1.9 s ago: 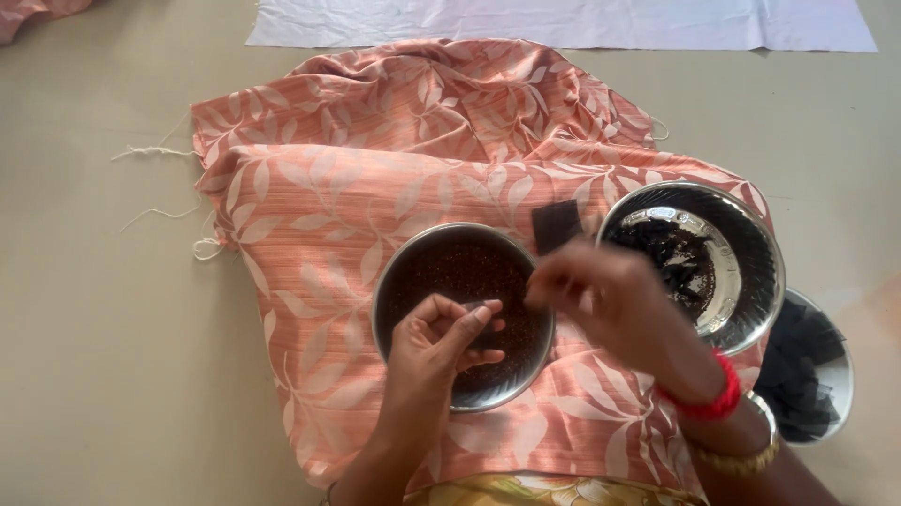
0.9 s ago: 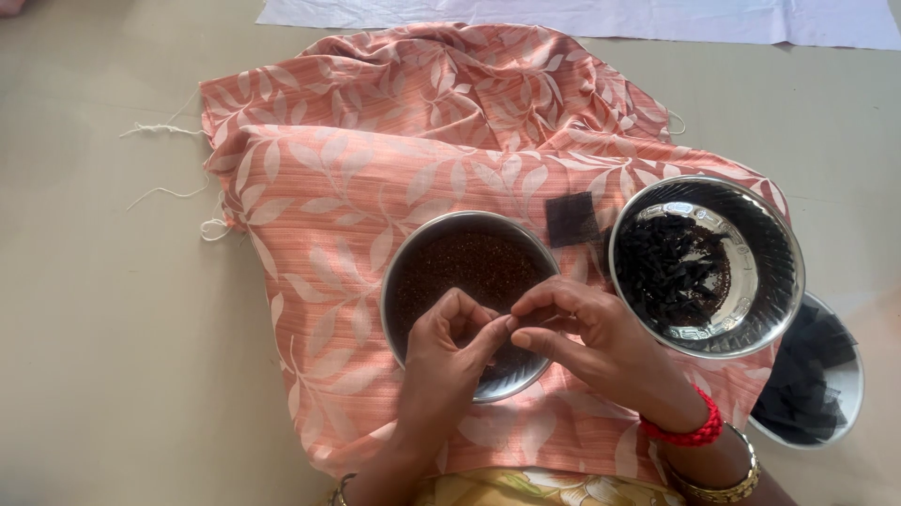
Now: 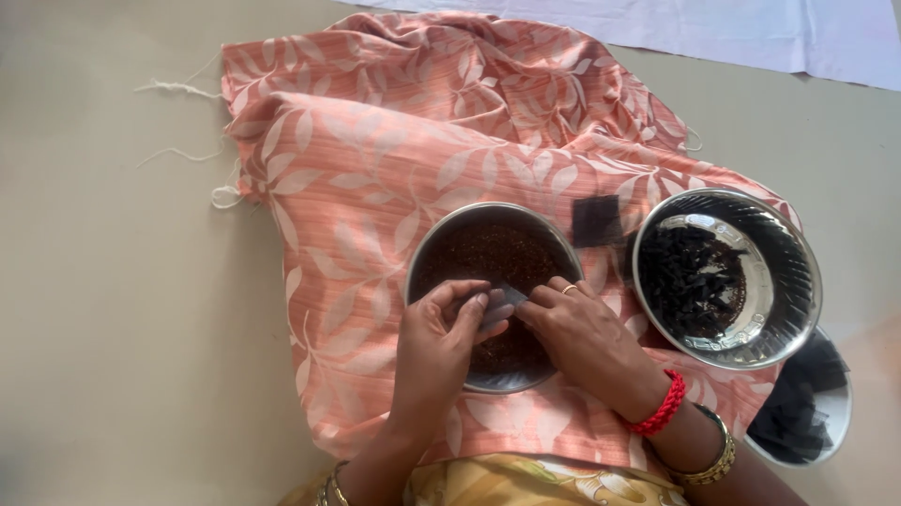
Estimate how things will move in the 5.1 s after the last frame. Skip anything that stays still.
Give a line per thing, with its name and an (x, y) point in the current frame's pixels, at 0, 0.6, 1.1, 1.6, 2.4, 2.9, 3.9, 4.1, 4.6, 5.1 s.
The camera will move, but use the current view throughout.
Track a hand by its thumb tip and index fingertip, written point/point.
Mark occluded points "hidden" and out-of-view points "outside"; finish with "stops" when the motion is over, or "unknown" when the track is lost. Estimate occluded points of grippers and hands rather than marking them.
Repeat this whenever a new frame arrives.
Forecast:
small black mesh square: (500, 299) (514, 319) (514, 326) (510, 323) (512, 320) (513, 320) (499, 314) (496, 313) (503, 318) (508, 310)
left hand: (481, 296)/(492, 286) (505, 310)/(517, 297) (506, 314)/(523, 301) (498, 310)/(515, 296) (499, 308)/(516, 294) (502, 308)/(519, 292) (485, 301)/(501, 283) (482, 303)/(496, 285) (488, 306)/(506, 287) (497, 307)/(516, 296)
right hand: (531, 329)/(520, 314) (538, 318)/(529, 305) (539, 327)/(525, 309) (564, 311)/(558, 295) (557, 307)/(551, 291) (536, 327)/(518, 305) (527, 329)/(528, 320) (529, 328)/(534, 324) (530, 322)/(523, 295) (524, 324)/(519, 310)

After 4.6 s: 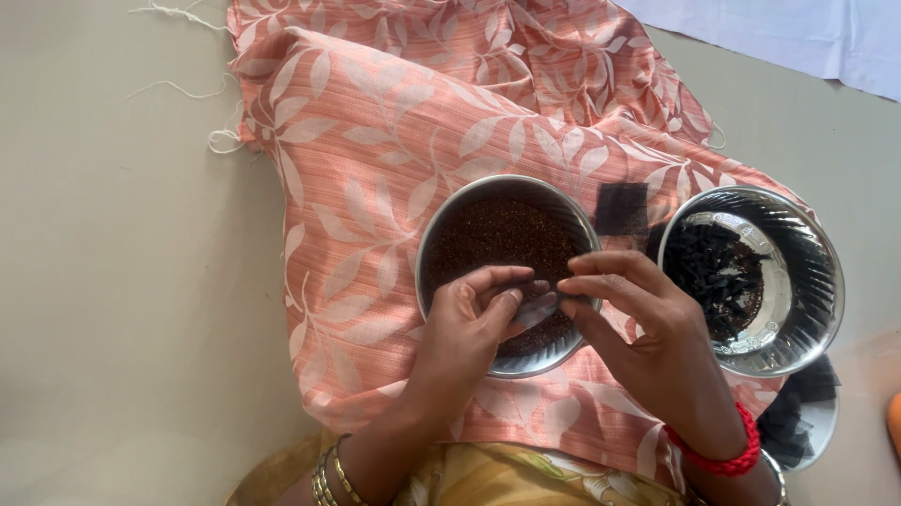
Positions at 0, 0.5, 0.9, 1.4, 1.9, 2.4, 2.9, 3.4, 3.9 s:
small black mesh square: (532, 305) (539, 298) (541, 300) (546, 295) (554, 290) (554, 299) (556, 303) (567, 309) (550, 320)
left hand: (519, 291)/(537, 274) (528, 293)/(547, 284) (532, 297)/(549, 297) (538, 301)/(558, 304) (556, 309)/(561, 299) (537, 310)/(544, 298) (555, 317)/(549, 283) (558, 316)/(559, 295) (549, 317)/(545, 300)
right hand: (566, 313)/(563, 283) (556, 313)/(552, 299) (558, 305)/(556, 288) (562, 303)/(560, 292) (567, 301)/(569, 288) (568, 311)/(561, 298) (569, 316)/(561, 297) (577, 315)/(566, 302) (568, 329)/(551, 310)

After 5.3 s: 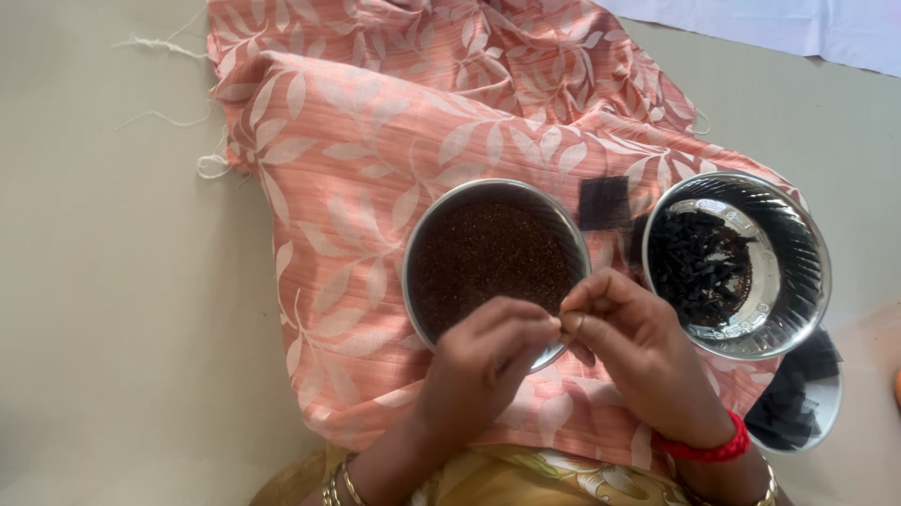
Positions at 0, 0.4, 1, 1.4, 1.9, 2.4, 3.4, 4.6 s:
small black mesh square: (560, 327) (560, 324) (561, 332) (547, 327) (544, 327) (542, 329) hidden hidden
small black mesh square: hidden hidden hidden hidden hidden hidden (607, 226) (581, 288)
left hand: (550, 341)/(551, 326) (549, 343)/(543, 336) (554, 354)/(559, 341) (541, 342)/(530, 329) (537, 345)/(529, 338) (531, 340)/(527, 332) (599, 259)/(611, 226) (575, 298)/(574, 273)
right hand: (569, 324)/(568, 314) (573, 318)/(565, 285) (569, 332)/(557, 302) (565, 323)/(553, 287) (556, 347)/(542, 303) (556, 330)/(550, 282) (697, 268)/(711, 228) (601, 297)/(590, 282)

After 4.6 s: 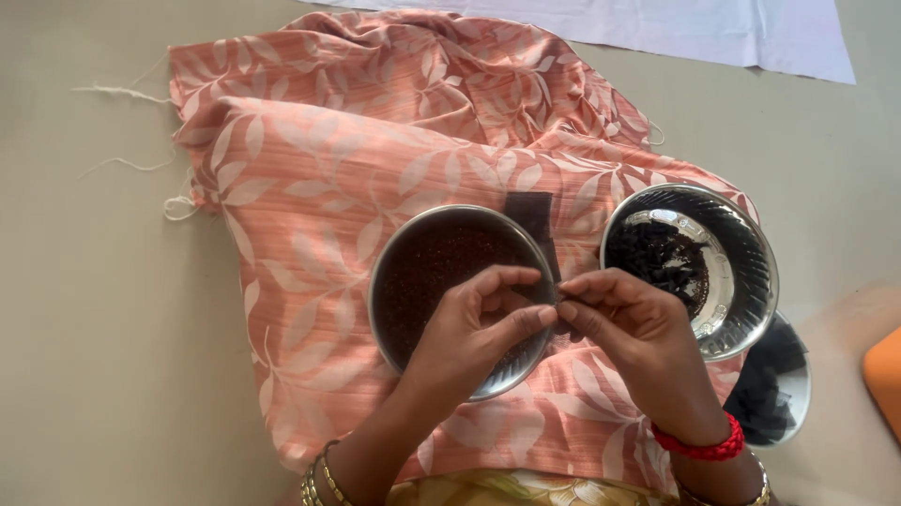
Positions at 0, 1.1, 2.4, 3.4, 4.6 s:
small black mesh square: (552, 301) (470, 323) (486, 338) stops
left hand: (544, 311)/(543, 287) (451, 311)/(467, 299) (469, 325)/(485, 311) (471, 322)/(488, 310) (475, 325)/(493, 313)
right hand: (573, 309)/(562, 295) (511, 338)/(506, 329) (521, 335)/(519, 324) (517, 354)/(523, 345) (521, 334)/(520, 320)

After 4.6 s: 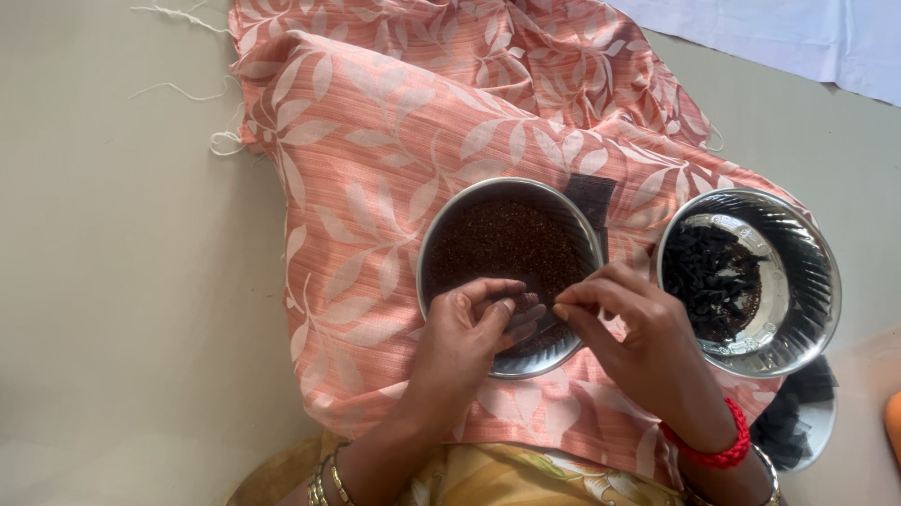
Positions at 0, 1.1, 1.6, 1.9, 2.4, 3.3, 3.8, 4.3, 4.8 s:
small black mesh square: (525, 315) (538, 308) (548, 302) (550, 298) (551, 305) (561, 303) (568, 306) (562, 315) (558, 310)
left hand: (511, 300)/(528, 290) (529, 307)/(548, 306) (536, 310)/(559, 305) (546, 313)/(552, 305) (540, 313)/(545, 301) (553, 317)/(553, 290) (560, 315)/(560, 297) (554, 317)/(554, 306) (556, 318)/(554, 306)

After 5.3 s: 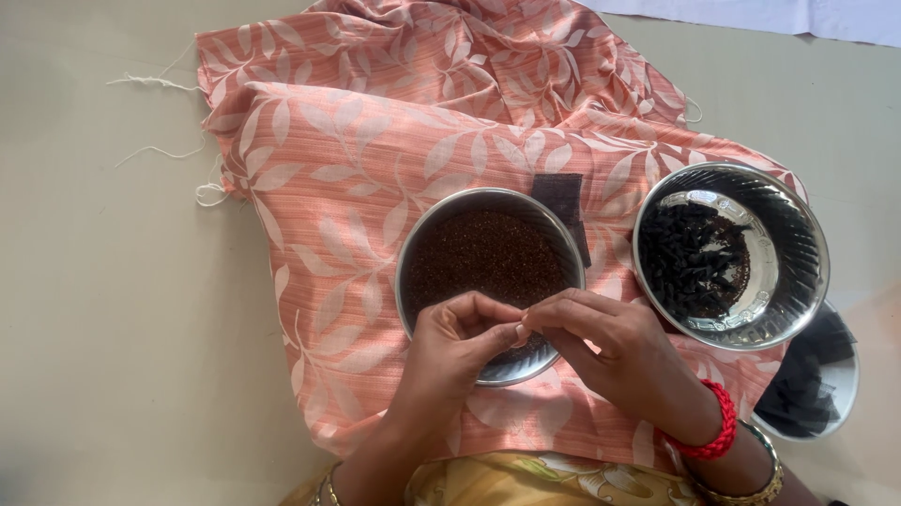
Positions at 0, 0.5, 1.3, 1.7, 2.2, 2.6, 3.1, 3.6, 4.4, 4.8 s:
small black mesh square: (525, 329) (547, 338) (531, 358) (524, 333) (513, 344) (545, 345) (506, 334) (551, 345) (547, 341) (615, 282)
left hand: (521, 326)/(521, 322) (542, 351)/(536, 347) (517, 355)/(520, 349) (522, 348)/(509, 336) (520, 352)/(506, 338) (542, 380)/(542, 370) (521, 352)/(503, 332) (544, 360)/(536, 358) (541, 360)/(544, 346) (538, 335)/(541, 312)
right hand: (539, 333)/(531, 321) (561, 330)/(556, 322) (550, 371)/(538, 361) (534, 342)/(524, 322) (555, 370)/(519, 334) (551, 335)/(541, 309) (554, 367)/(508, 318) (567, 351)/(548, 321) (558, 353)/(554, 322) (612, 303)/(617, 278)

